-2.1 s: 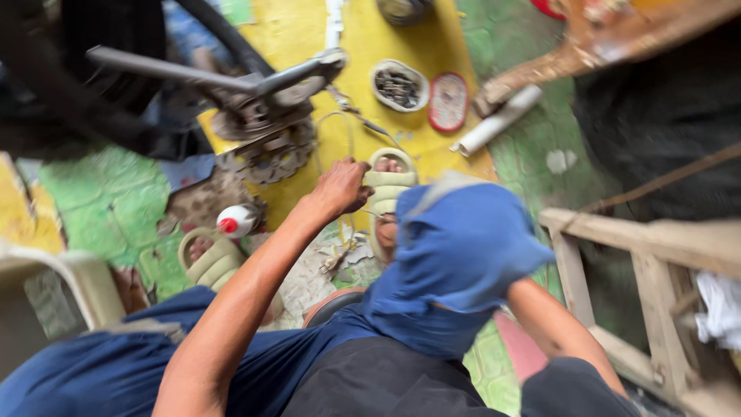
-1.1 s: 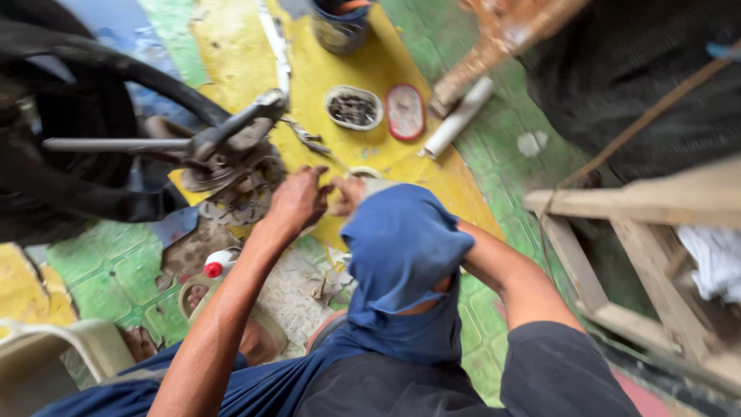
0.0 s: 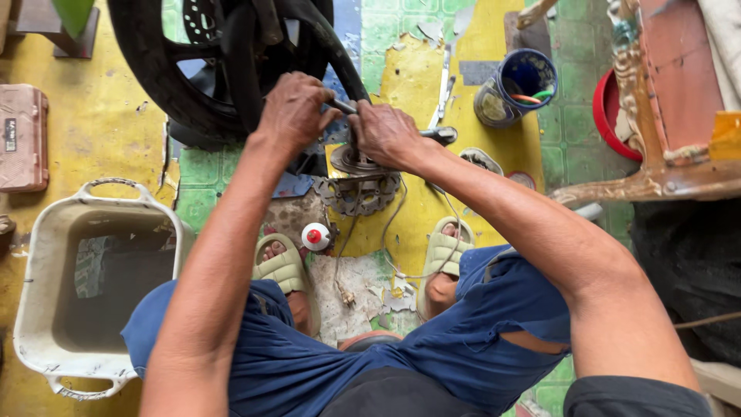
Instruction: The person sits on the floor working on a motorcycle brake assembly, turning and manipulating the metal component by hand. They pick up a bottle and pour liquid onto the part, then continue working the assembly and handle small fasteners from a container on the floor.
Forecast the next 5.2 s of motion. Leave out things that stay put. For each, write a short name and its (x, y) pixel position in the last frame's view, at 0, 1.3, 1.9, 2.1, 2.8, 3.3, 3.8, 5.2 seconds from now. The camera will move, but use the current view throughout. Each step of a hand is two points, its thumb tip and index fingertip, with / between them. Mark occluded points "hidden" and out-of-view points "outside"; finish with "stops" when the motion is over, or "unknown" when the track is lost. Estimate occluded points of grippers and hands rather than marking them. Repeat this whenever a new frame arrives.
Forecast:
left hand: (338, 112)/(330, 101) (342, 112)/(316, 111) (342, 112)/(322, 107) stops

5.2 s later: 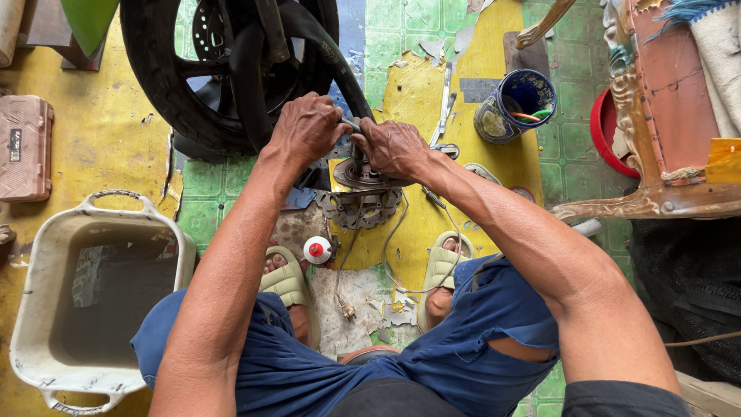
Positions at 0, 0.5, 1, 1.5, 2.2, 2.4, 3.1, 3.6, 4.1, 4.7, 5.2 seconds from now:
right hand: (353, 139)/(369, 133) (354, 138)/(370, 133) (355, 138)/(370, 133) (355, 138)/(370, 133) (355, 138)/(370, 132) (355, 139)/(371, 135) (355, 139)/(371, 134) (356, 139)/(370, 134) (354, 140)/(370, 137) (337, 162)/(359, 105) (365, 144)/(377, 137)

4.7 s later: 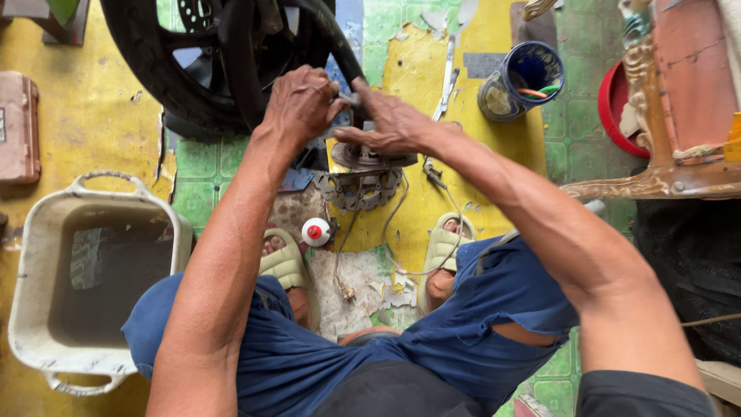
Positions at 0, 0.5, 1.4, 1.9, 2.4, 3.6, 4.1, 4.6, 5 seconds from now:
right hand: (333, 139)/(356, 78) (363, 121)/(376, 113) (361, 121)/(372, 110) (361, 123)/(371, 112) (360, 121)/(370, 109) (361, 119)/(376, 112) (345, 118)/(368, 112) (349, 119)/(372, 122) (349, 119)/(369, 114)

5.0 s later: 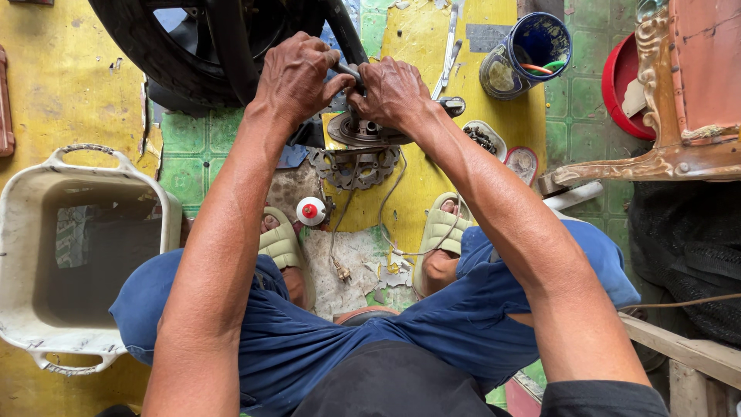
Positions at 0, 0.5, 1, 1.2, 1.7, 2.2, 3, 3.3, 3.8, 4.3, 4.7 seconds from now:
white squeeze bottle with red cap: (310, 211) (310, 211) (306, 210) (314, 200) (335, 210) (336, 202) (334, 203) (333, 210) (310, 203) stops
right hand: (349, 93)/(371, 88) (360, 168)/(359, 162) (286, 230)/(296, 185) (294, 213)/(316, 184) (321, 211)/(326, 197) (330, 195)/(329, 192) (319, 199)/(328, 185) (317, 223)/(331, 194) (293, 220)/(301, 168) (337, 157)/(341, 156) (362, 44)/(373, 70)

